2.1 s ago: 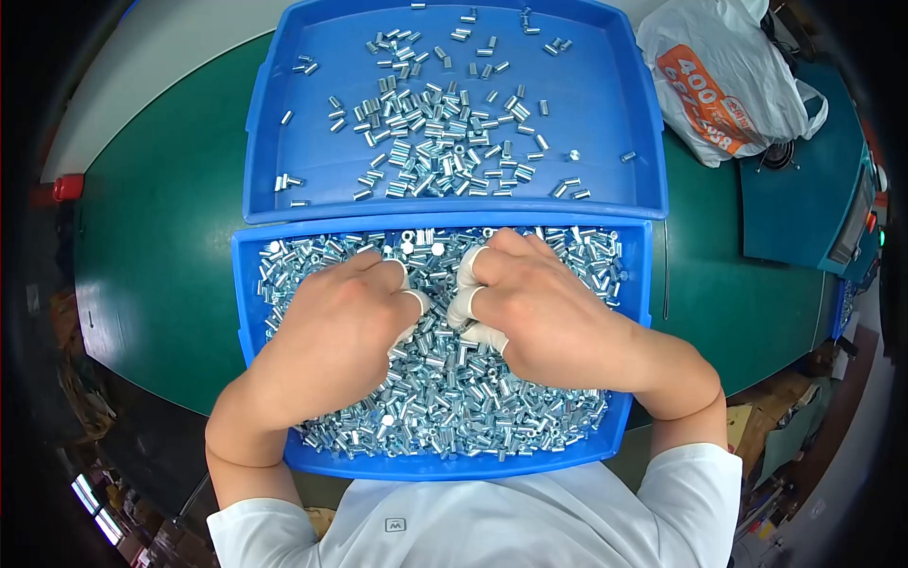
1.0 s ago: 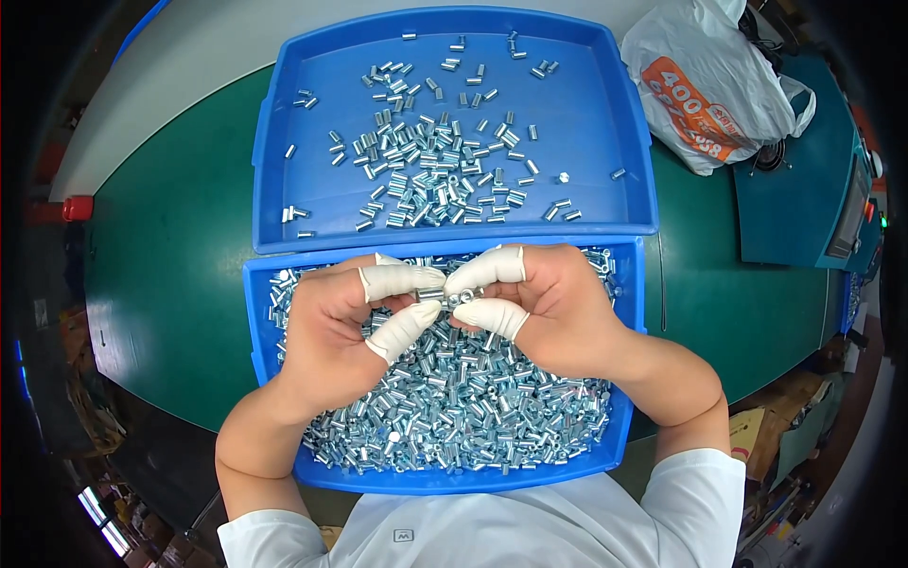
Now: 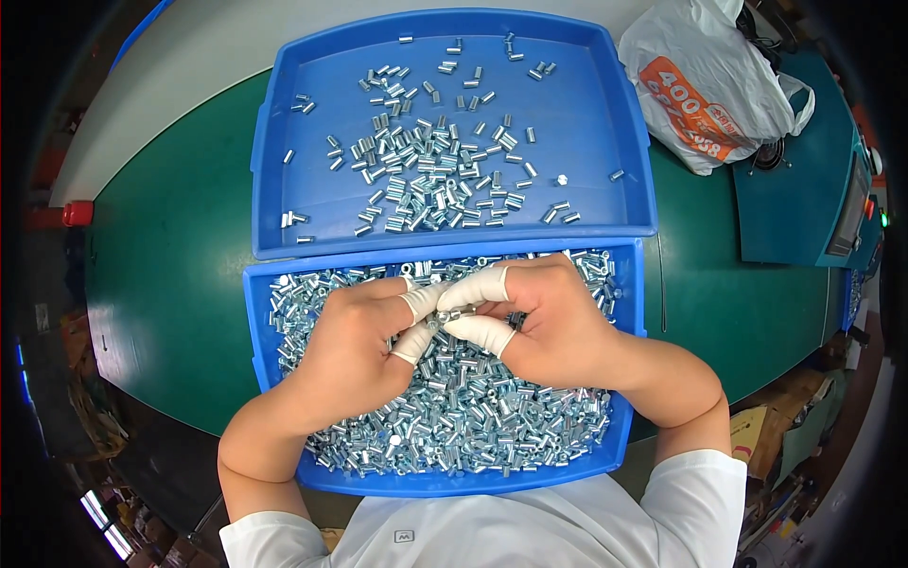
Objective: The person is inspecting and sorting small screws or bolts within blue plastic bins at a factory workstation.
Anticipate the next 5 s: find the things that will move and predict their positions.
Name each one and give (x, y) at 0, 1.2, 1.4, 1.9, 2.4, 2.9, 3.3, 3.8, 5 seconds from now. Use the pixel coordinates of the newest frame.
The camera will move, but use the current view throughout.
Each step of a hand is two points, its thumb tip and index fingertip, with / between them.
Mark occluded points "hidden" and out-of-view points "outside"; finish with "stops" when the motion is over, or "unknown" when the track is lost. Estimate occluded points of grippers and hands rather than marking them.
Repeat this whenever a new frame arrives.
bunch of silver threaded fasteners: (447, 315) (456, 339) (462, 348) (475, 354) (471, 328) (463, 343) (471, 358) (483, 365) (478, 371)
left hand: (427, 326)/(452, 291) (448, 354)/(457, 322) (443, 365)/(451, 335) (448, 377)/(449, 345) (427, 367)/(449, 314) (447, 367)/(460, 315) (449, 376)/(459, 333) (435, 394)/(423, 384) (438, 385)/(449, 351)
right hand: (461, 322)/(446, 303) (469, 351)/(462, 328) (472, 358)/(464, 334) (484, 365)/(473, 336) (476, 342)/(465, 307) (477, 353)/(462, 322) (486, 364)/(468, 334) (489, 370)/(473, 344) (486, 369)/(468, 347)

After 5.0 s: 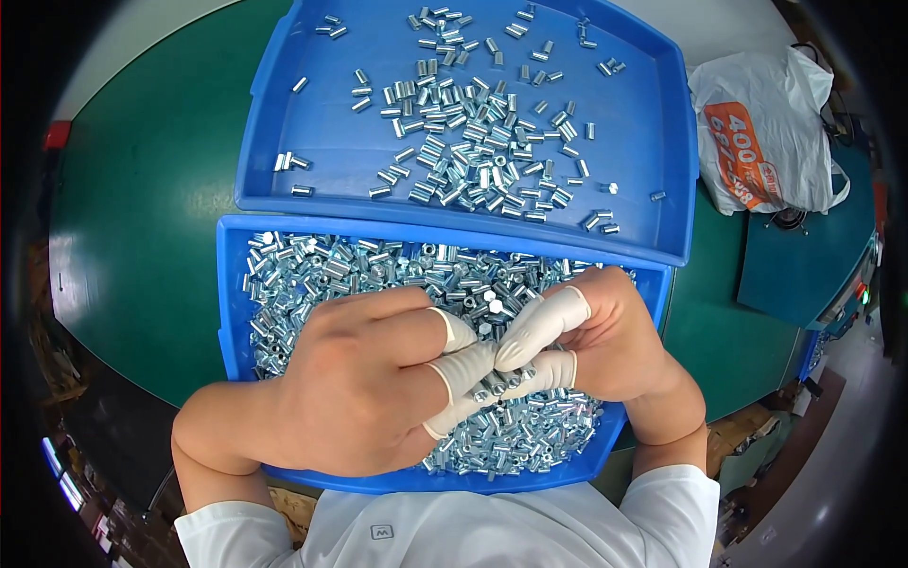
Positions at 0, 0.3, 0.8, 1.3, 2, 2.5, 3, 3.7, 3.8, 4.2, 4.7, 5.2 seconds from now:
bunch of silver threaded fasteners: (504, 383) (502, 386) (499, 386) (482, 370) (448, 334) (458, 319) (502, 243) hidden hidden hidden hidden hidden
left hand: (450, 391)/(475, 358) (465, 394)/(481, 359) (463, 393)/(478, 361) (451, 381)/(477, 347) (449, 352)/(457, 324) (443, 339)/(463, 304) (490, 270)/(503, 240) (454, 164)/(465, 107) (428, 156)/(451, 105) (480, 151)/(497, 137) (411, 182)/(431, 141) (325, 443)/(344, 404)
right hand: (510, 381)/(498, 357) (511, 385)/(495, 362) (508, 389)/(494, 363) (496, 374)/(478, 345) (471, 348)/(452, 319) (479, 334)/(462, 307) (516, 264)/(492, 231) (550, 211)/(569, 132) (557, 212)/(583, 127) (601, 202)/(600, 129) (551, 226)/(530, 190) (546, 456)/(554, 394)

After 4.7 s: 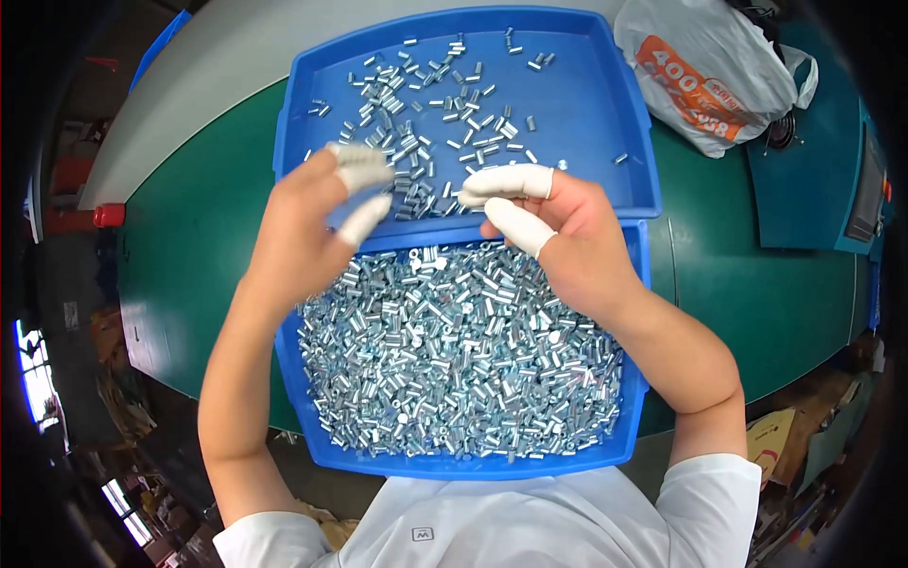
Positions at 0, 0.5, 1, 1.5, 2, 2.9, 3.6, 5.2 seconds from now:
left hand: (384, 207)/(389, 175) (363, 434)/(368, 391) (400, 383)/(407, 341) (392, 423)/(413, 393) (397, 401)/(411, 376) (346, 351)/(356, 325) (316, 301)/(315, 280) (273, 464)/(269, 444)
right hand: (487, 211)/(464, 188) (560, 436)/(548, 367) (485, 391)/(482, 344) (507, 449)/(465, 438) (469, 408)/(443, 403) (471, 338)/(448, 319) (540, 317)/(531, 304) (527, 319)/(512, 311)

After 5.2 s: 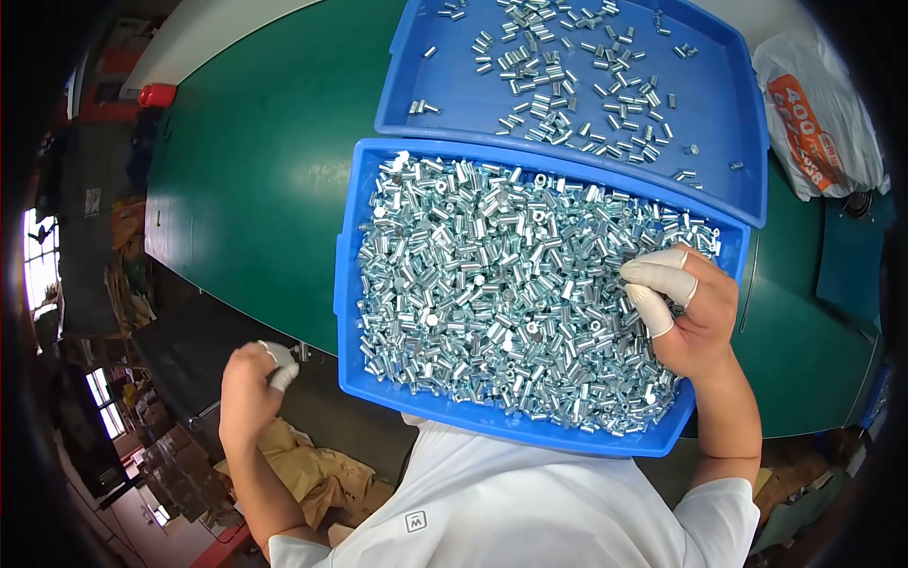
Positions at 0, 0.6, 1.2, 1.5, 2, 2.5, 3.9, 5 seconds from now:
bunch of silver threaded fasteners: (299, 352) (389, 249) (420, 243) (448, 238) (443, 224) (462, 240) hidden (509, 239)
left hand: (286, 378)/(288, 355) (383, 252)/(382, 234) (421, 251)/(416, 234) (441, 244)/(444, 228) (443, 241)/(451, 218) (467, 253)/(451, 243) (463, 259)/(466, 250) (495, 244)/(509, 231)
right hand: (637, 283)/(630, 270) (600, 286)/(591, 272) (508, 219)/(513, 195) (523, 232)/(527, 209) (552, 241)/(526, 227) (553, 246)/(535, 236) (574, 284)/(553, 247) (575, 273)/(561, 255)

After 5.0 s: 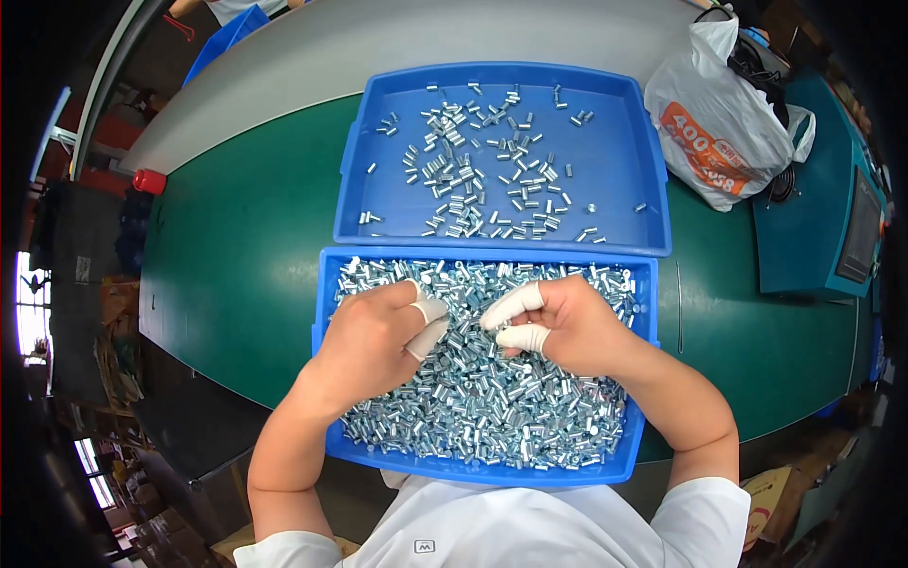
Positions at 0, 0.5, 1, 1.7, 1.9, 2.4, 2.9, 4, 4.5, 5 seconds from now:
bunch of silver threaded fasteners: (441, 318) (428, 302) (440, 301) (491, 302) (496, 296) (506, 298) (508, 301) (507, 317) (506, 346) (511, 361)
left hand: (431, 324)/(439, 312) (431, 313)/(438, 291) (438, 312)/(444, 294) (482, 314)/(486, 294) (488, 307)/(494, 286) (498, 311)/(498, 288) (496, 310)/(501, 290) (493, 334)/(495, 310) (492, 358)/(492, 336) (495, 372)/(494, 348)
right hand: (499, 337)/(484, 325) (497, 335)/(484, 321) (495, 337)/(481, 323) (501, 313)/(491, 295) (505, 306)/(495, 290) (513, 308)/(504, 292) (516, 308)/(506, 291) (514, 328)/(505, 307) (511, 354)/(509, 335) (511, 365)/(515, 350)

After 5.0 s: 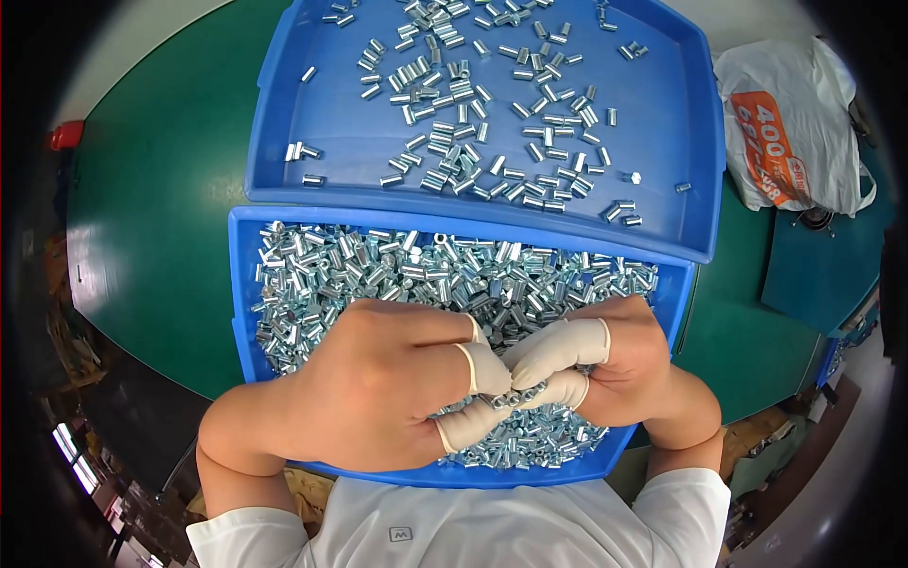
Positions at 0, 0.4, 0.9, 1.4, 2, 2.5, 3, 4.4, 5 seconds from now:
bunch of silver threaded fasteners: (516, 396) (519, 392) (519, 395) (518, 395) (517, 359) hidden hidden hidden hidden
few silver threaded fasteners: hidden hidden hidden hidden hidden hidden hidden (443, 276) (410, 283)
left hand: (491, 403)/(496, 383) (491, 398)/(501, 375) (487, 402)/(500, 373) (489, 403)/(497, 375) (500, 372)/(498, 344) (464, 231)/(464, 137) (466, 305)/(477, 262) (438, 288)/(444, 258) (416, 298)/(415, 265)
right hand: (517, 404)/(519, 376) (522, 393)/(518, 368) (520, 404)/(523, 376) (523, 404)/(524, 374) (520, 372)/(522, 339) (562, 245)/(578, 146) (547, 266)/(542, 252) (514, 323)/(530, 308) (512, 326)/(526, 301)

